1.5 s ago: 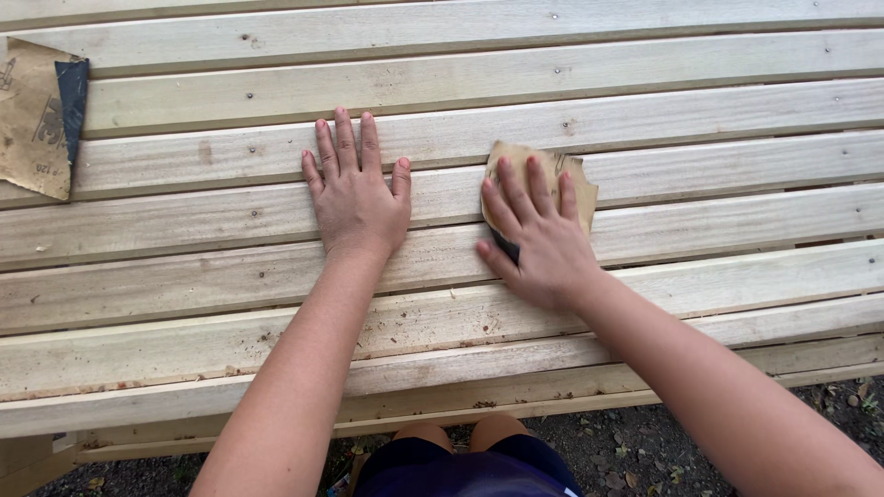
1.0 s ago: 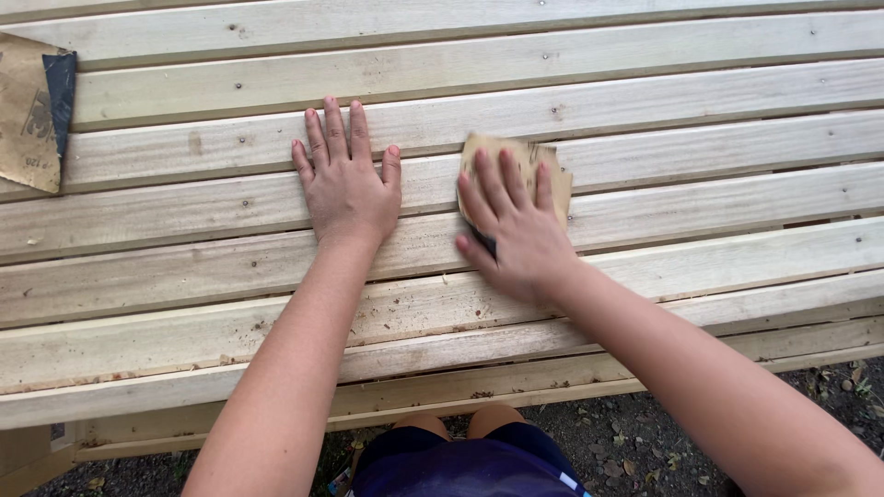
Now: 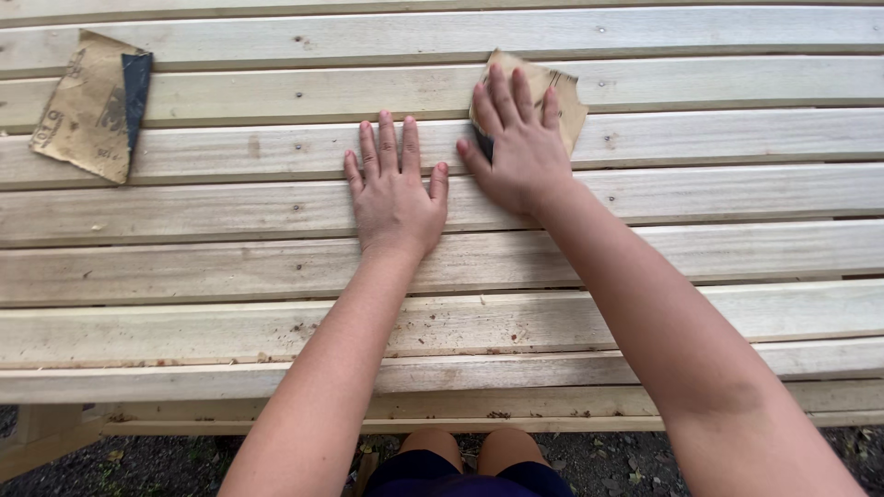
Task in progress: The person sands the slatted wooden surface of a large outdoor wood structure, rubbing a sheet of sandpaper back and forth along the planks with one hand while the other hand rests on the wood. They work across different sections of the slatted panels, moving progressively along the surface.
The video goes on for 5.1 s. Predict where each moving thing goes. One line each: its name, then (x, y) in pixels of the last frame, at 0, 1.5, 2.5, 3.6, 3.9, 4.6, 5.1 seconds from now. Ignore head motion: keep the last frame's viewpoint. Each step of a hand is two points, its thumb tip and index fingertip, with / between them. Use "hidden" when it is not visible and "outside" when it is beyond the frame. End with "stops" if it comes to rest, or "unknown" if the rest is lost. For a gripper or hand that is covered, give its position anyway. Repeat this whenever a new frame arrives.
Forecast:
torn tan sandpaper sheet with a folded black corner: (526, 109) (509, 220) (507, 111) (490, 123) (486, 188) (465, 214) (477, 173)
left hand: (441, 165)/(406, 117) (395, 184)/(374, 140) (381, 181)/(350, 135) (380, 184)/(350, 138) (383, 183)/(353, 138) (387, 177)/(355, 130) (391, 173)/(358, 126)
right hand: (454, 139)/(477, 75) (441, 253)/(449, 178) (425, 129)/(462, 57) (413, 147)/(448, 74) (415, 227)/(437, 153) (395, 260)/(410, 176) (407, 215)/(433, 142)

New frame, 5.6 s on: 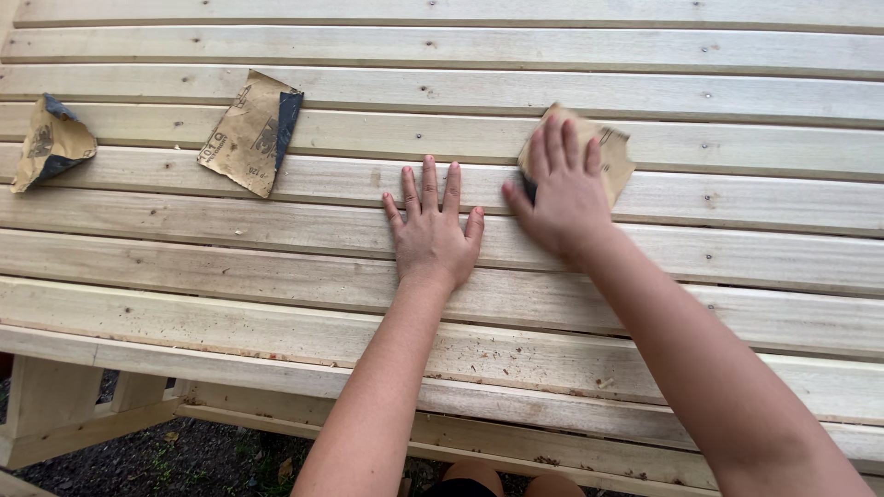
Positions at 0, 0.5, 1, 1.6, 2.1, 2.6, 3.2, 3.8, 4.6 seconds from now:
torn tan sandpaper sheet with a folded black corner: (575, 159) (595, 133) (584, 175) (599, 168) (576, 260) (592, 278) (584, 266) (586, 265) (625, 236)
right hand: (497, 179)/(536, 115) (511, 151)/(554, 90) (509, 199)/(536, 139) (521, 194)/(550, 132) (511, 298)/(525, 221) (523, 335)/(540, 246) (509, 305)/(529, 223) (511, 299)/(534, 220) (549, 277)/(574, 198)

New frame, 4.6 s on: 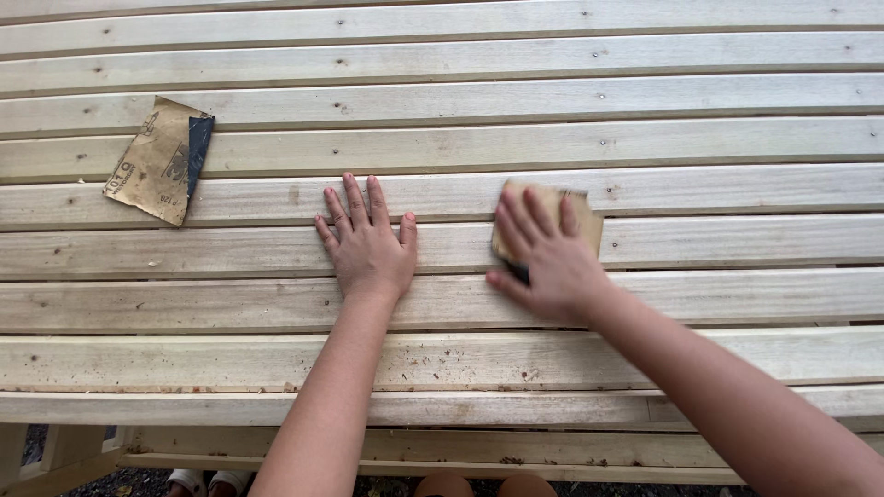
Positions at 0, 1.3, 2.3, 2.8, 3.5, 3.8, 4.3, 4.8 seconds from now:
torn tan sandpaper sheet with a folded black corner: (546, 232) (592, 190) (578, 269) (571, 179) (532, 247) (554, 191) (518, 257) (511, 272)
left hand: (410, 213)/(369, 174) (407, 207)/(373, 170) (410, 210)/(376, 171) (410, 209)/(376, 169) (418, 208)/(381, 165) (425, 209)/(388, 165) stops
right hand: (480, 277)/(498, 200) (520, 218)/(544, 149) (508, 314)/(525, 232) (490, 207)/(527, 139) (459, 292)/(482, 211) (486, 227)/(512, 156) (459, 301)/(471, 228) (445, 317)/(461, 240)

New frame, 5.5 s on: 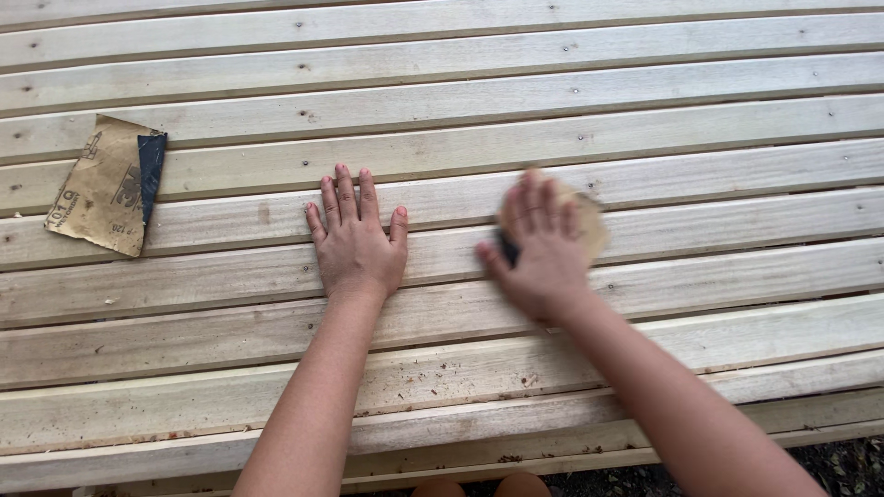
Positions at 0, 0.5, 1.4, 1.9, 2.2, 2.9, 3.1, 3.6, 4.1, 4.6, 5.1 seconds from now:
torn tan sandpaper sheet with a folded black corner: (551, 225) (527, 243) (716, 249) (610, 244) (625, 242) (598, 232) (479, 258) (563, 240) (728, 246) (642, 251) (491, 264)
right hand: (482, 244)/(522, 180) (457, 263)/(495, 204) (634, 209)/(705, 172) (526, 247)/(582, 191) (547, 223)/(601, 179) (518, 226)/(582, 174) (410, 286)/(450, 218) (489, 239)/(549, 186) (660, 195)/(735, 177) (567, 237)/(630, 192) (416, 279)/(465, 221)

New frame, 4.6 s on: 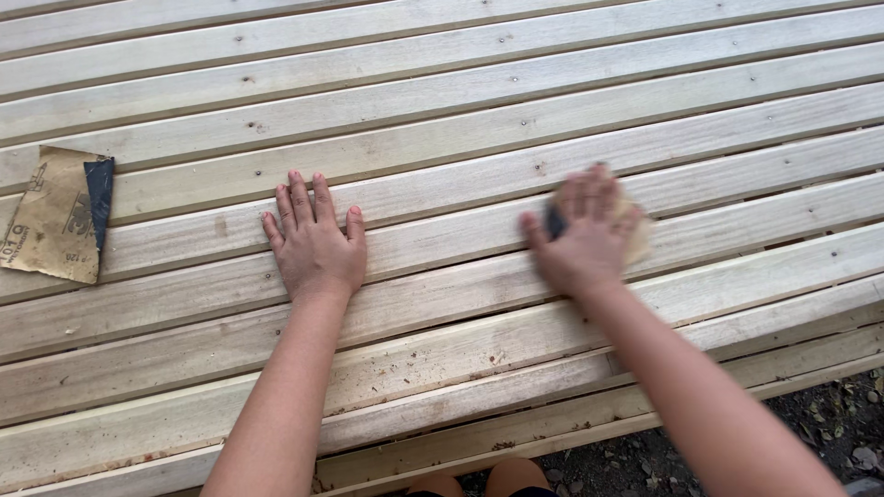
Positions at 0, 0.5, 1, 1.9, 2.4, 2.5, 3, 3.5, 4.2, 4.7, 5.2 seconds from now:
torn tan sandpaper sheet with a folded black corner: (597, 222) (456, 251) (595, 213) (447, 254) (543, 210) (451, 241) (652, 212) (616, 188) (616, 149) (433, 197) (438, 83)
left hand: (354, 209)/(314, 174) (352, 209)/(312, 174) (354, 209)/(314, 172) (353, 211)/(313, 175) (357, 210)/(318, 174) (356, 208)/(318, 172) (358, 211)/(319, 175) (351, 198)/(324, 160) (338, 160)/(308, 125) stops
right hand: (525, 217)/(580, 168) (384, 274)/(427, 213) (521, 188)/(586, 153) (387, 291)/(405, 225) (469, 216)/(520, 161) (387, 270)/(425, 205) (581, 182)/(647, 151) (545, 181)/(593, 138) (546, 143)/(593, 97) (371, 230)/(398, 159) (372, 105)/(405, 43)

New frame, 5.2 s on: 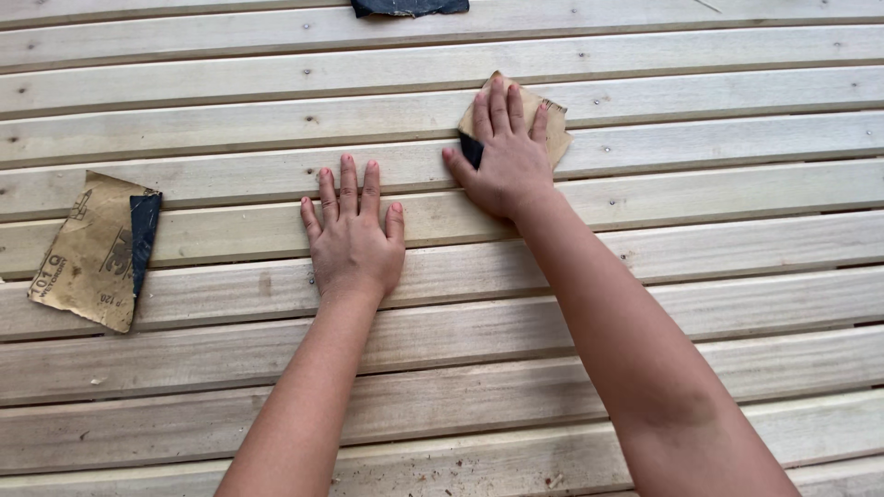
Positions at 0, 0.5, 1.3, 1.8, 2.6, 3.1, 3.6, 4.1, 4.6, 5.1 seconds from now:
torn tan sandpaper sheet with a folded black corner: (512, 130) (494, 165) (465, 138) (497, 263) (476, 182) (501, 284) (457, 108) (471, 161) (494, 275) (463, 93)
left hand: (396, 205)/(369, 162) (400, 208)/(375, 164) (402, 203)/(376, 161) (405, 206)/(380, 161) (402, 207)/(383, 161) stops
right hand: (438, 147)/(481, 81) (425, 200)/(449, 127) (394, 169)/(419, 99) (442, 302)/(442, 232) (417, 211)/(421, 147) (442, 320)/(440, 247) (397, 132)/(415, 75) (413, 190)/(424, 130) (437, 312)/(433, 244) (398, 108)/(418, 52)

